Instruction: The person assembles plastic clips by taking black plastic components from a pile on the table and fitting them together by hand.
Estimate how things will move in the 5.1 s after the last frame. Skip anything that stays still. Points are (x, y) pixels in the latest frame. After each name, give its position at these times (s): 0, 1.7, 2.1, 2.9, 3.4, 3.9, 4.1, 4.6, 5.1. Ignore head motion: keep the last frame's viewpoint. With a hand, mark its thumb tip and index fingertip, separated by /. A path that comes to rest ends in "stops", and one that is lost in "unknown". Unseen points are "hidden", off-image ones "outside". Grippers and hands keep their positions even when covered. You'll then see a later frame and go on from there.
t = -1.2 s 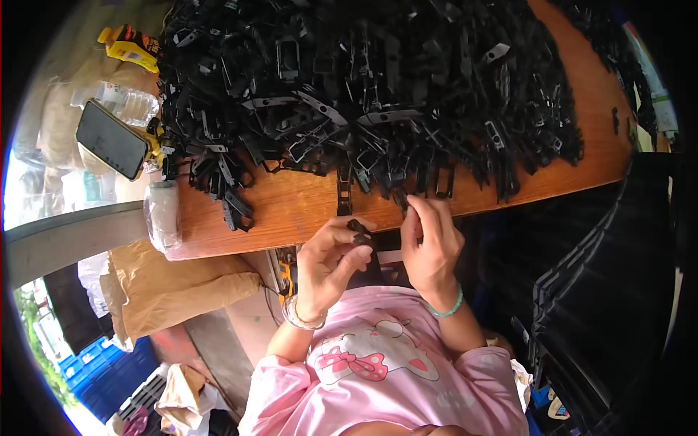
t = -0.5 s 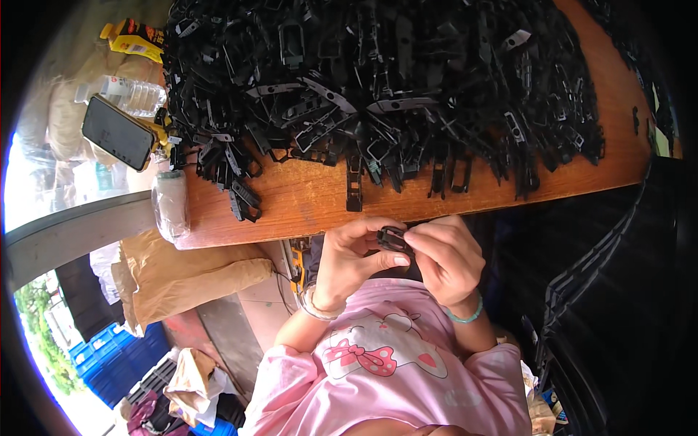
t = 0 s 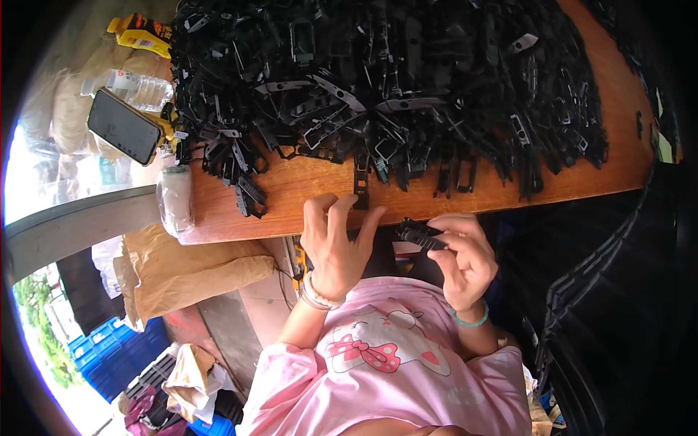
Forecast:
black plastic clip body: (421, 235) (395, 233) (372, 201) (397, 208) (393, 206) (398, 204) (415, 230) (409, 238) (410, 265)
black plastic clip lever: hidden hidden hidden hidden hidden outside (413, 143) (413, 214) hidden
left hand: (369, 207)/(353, 199) (265, 139)/(266, 127) (298, 152)/(290, 119) (447, 22)/(457, 21) outside outside (391, 155)/(399, 142) (401, 253)/(405, 208) (407, 290)/(411, 251)
right hand: (427, 247)/(432, 238) (415, 226)/(412, 206) (386, 211)/(387, 192) (409, 216)/(413, 200) (403, 215)/(407, 198) (410, 213)/(415, 199) (429, 237)/(433, 213) (425, 248)/(437, 222) (422, 269)/(422, 247)

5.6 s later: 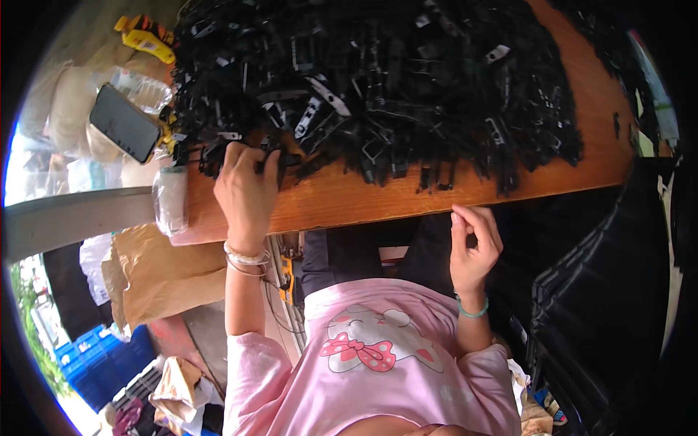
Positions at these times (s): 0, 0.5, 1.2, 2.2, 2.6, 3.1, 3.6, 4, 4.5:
black plastic clip frame: (265, 166) (377, 205) (427, 229) (447, 219) (445, 225) hidden hidden hidden hidden
black plastic clip body: hidden hidden (481, 163) (476, 216) (467, 224) (456, 222) (455, 221) (421, 224) (427, 224)
black plastic slotted clip piece: (425, 177) (425, 177) (425, 177) (425, 177) (425, 177) (423, 171) (423, 220) hidden hidden
left hand: (272, 152)/(261, 157) (379, 221)/(362, 194) (424, 246)/(425, 215) (442, 236)/(444, 205) (439, 240)/(438, 209) (421, 179)/(419, 167) (419, 230)/(424, 222) (427, 237)/(426, 223) (417, 159)/(414, 153)
right hand: (454, 214)/(456, 205) (445, 192)/(454, 182) (486, 169)/(493, 160) (474, 224)/(480, 215) (458, 242)/(460, 227) (464, 228)/(461, 225) (469, 221)/(461, 225) (427, 244)/(442, 243) (439, 228)/(435, 214)

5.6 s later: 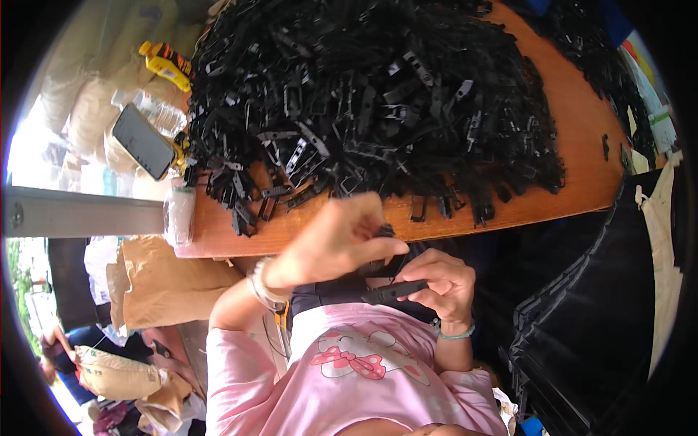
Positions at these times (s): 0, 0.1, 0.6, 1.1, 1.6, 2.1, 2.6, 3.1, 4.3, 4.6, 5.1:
black plastic clip body: (395, 291) (383, 280) (378, 268) (360, 279) hidden hidden hidden hidden hidden hidden hidden
black plastic clip lever: (386, 234) (388, 245) (379, 250) hidden hidden hidden hidden hidden hidden hidden hidden
black plastic clip frame: hidden hidden hidden hidden hidden hidden hidden (348, 267) (399, 251) hidden hidden
black plastic clip body: hidden hidden hidden hidden hidden hidden hidden hidden (415, 250) (456, 256) (453, 243)
left hand: (400, 245)/(373, 234) (398, 254)/(370, 252) (374, 281)/(378, 241) (349, 298)/(342, 256) (177, 160)/(141, 162) (188, 177)/(180, 168) (204, 183)/(197, 175) (350, 281)/(358, 249) (405, 263)/(409, 235) (409, 226)/(415, 216) (409, 220)/(408, 206)
right hand: (402, 297)/(403, 275) (392, 287)/(392, 266) (387, 274)/(393, 252) (377, 285)/(376, 265) (381, 276)/(373, 263) (381, 279)/(373, 266) (380, 279)/(373, 268) (429, 241)/(428, 233) (422, 260)/(422, 250) (461, 262)/(461, 258) (459, 252)/(460, 245)

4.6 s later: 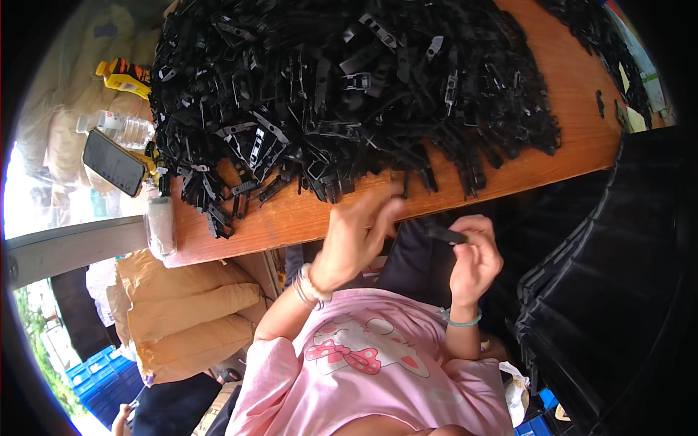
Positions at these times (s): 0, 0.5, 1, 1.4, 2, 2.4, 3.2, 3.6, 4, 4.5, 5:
black plastic clip body: (445, 234) (440, 220) (402, 227) (410, 231) (422, 229) (410, 233) (389, 255) (386, 264) (386, 259) hidden hidden
black plastic slotted clip piece: hidden (417, 191) (386, 225) hidden hidden hidden hidden hidden hidden hidden hidden
black plastic clip lever: hidden hidden hidden hidden hidden (441, 8) (379, 236) (385, 248) hidden hidden hidden
black plastic clip frame: (398, 183) (398, 183) (398, 183) (398, 183) (398, 183) (398, 183) (398, 183) (398, 183) (398, 183) (403, 193) (402, 207)
left hand: (389, 206)/(395, 194) (386, 201)/(383, 186) (410, 239)/(407, 220) (418, 245)/(411, 218) (441, 25)/(453, 19) (441, 20)/(422, 14) (385, 273)/(382, 220) (384, 277)/(390, 240) (382, 278)/(385, 246) (386, 214)/(397, 194) (390, 215)/(401, 197)
right hand: (451, 242)/(451, 236) (448, 229)/(449, 221) (416, 241)/(427, 238) (425, 232)/(425, 218) (419, 242)/(416, 234) (425, 235)/(420, 224) (402, 259)/(408, 248) (393, 274)/(400, 232) (400, 261)/(399, 241) (441, 175)/(441, 166) (447, 162)/(457, 155)

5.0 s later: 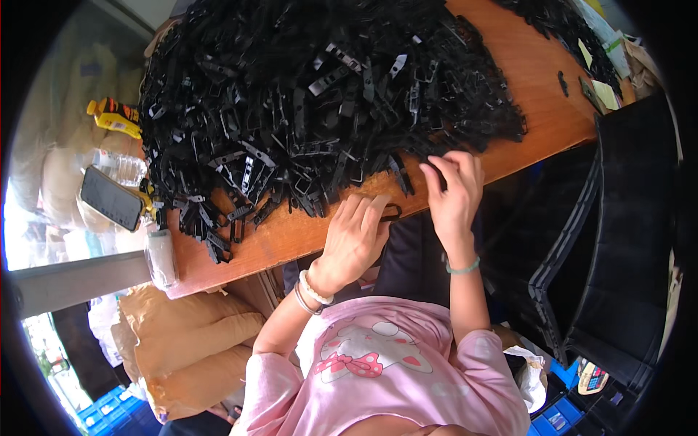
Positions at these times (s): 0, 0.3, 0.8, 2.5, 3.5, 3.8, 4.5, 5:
black plastic clip frame: (389, 213) (378, 220) (348, 210) hidden hidden hidden hidden hidden
black plastic clip body: hidden hidden hidden (433, 224) (396, 236) (404, 235) (421, 225) (378, 246)
black plastic slotted clip piece: hidden hidden hidden (404, 191) (383, 231) hidden hidden hidden
left hand: (380, 223)/(388, 204) (367, 224)/(376, 203) (343, 216)/(341, 197) (394, 198)/(392, 190) (408, 243)/(402, 238) (415, 243)/(413, 242) (392, 242)/(392, 224) (333, 30)/(336, 27)
right hand: (427, 166)/(434, 159) (403, 171)/(412, 164) (398, 179)/(411, 179) (443, 230)/(438, 226) (408, 249)/(417, 243) (419, 244)/(417, 230) (438, 227)/(433, 210) (390, 251)/(386, 237)

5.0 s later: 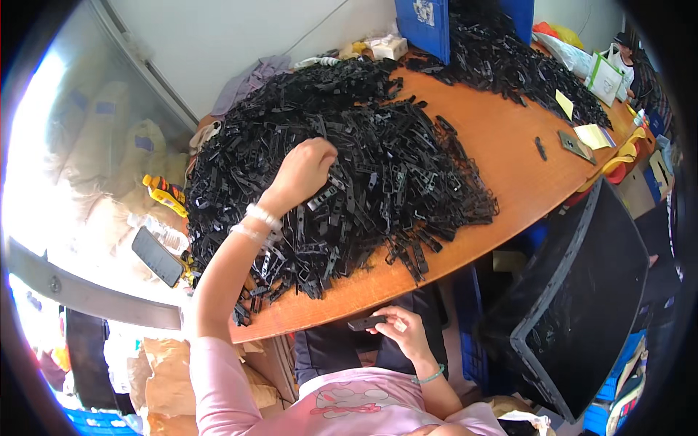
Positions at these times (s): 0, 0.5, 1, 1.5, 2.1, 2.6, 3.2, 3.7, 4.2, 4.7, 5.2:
black plastic clip body: (368, 323) (375, 315) (367, 320) (366, 315) (368, 322) (384, 321) (576, 175) (377, 330) (359, 353) (358, 362) (446, 294)
black plastic buckle clip: hidden hidden hidden hidden (332, 195) (357, 295) (348, 306) (347, 333) (349, 339) (347, 345) (350, 335)
left hand: (328, 157)/(330, 153) (334, 126)/(338, 127) (403, 129)/(398, 123) (398, 133)/(394, 124) (349, 215)/(346, 202) (363, 304)/(368, 289) (357, 314)/(361, 302) (358, 337)/(362, 328) (359, 344)/(363, 334) (358, 350)/(361, 339) (356, 337)/(354, 330)
right hand: (377, 327)/(374, 315) (384, 320)/(382, 309) (375, 324)/(372, 312) (376, 318)/(371, 306) (378, 322)/(374, 309) (393, 322)/(388, 305) (589, 186)/(595, 170) (390, 323)/(387, 316) (367, 349)/(361, 343) (368, 356)/(363, 349) (464, 290)/(460, 277)

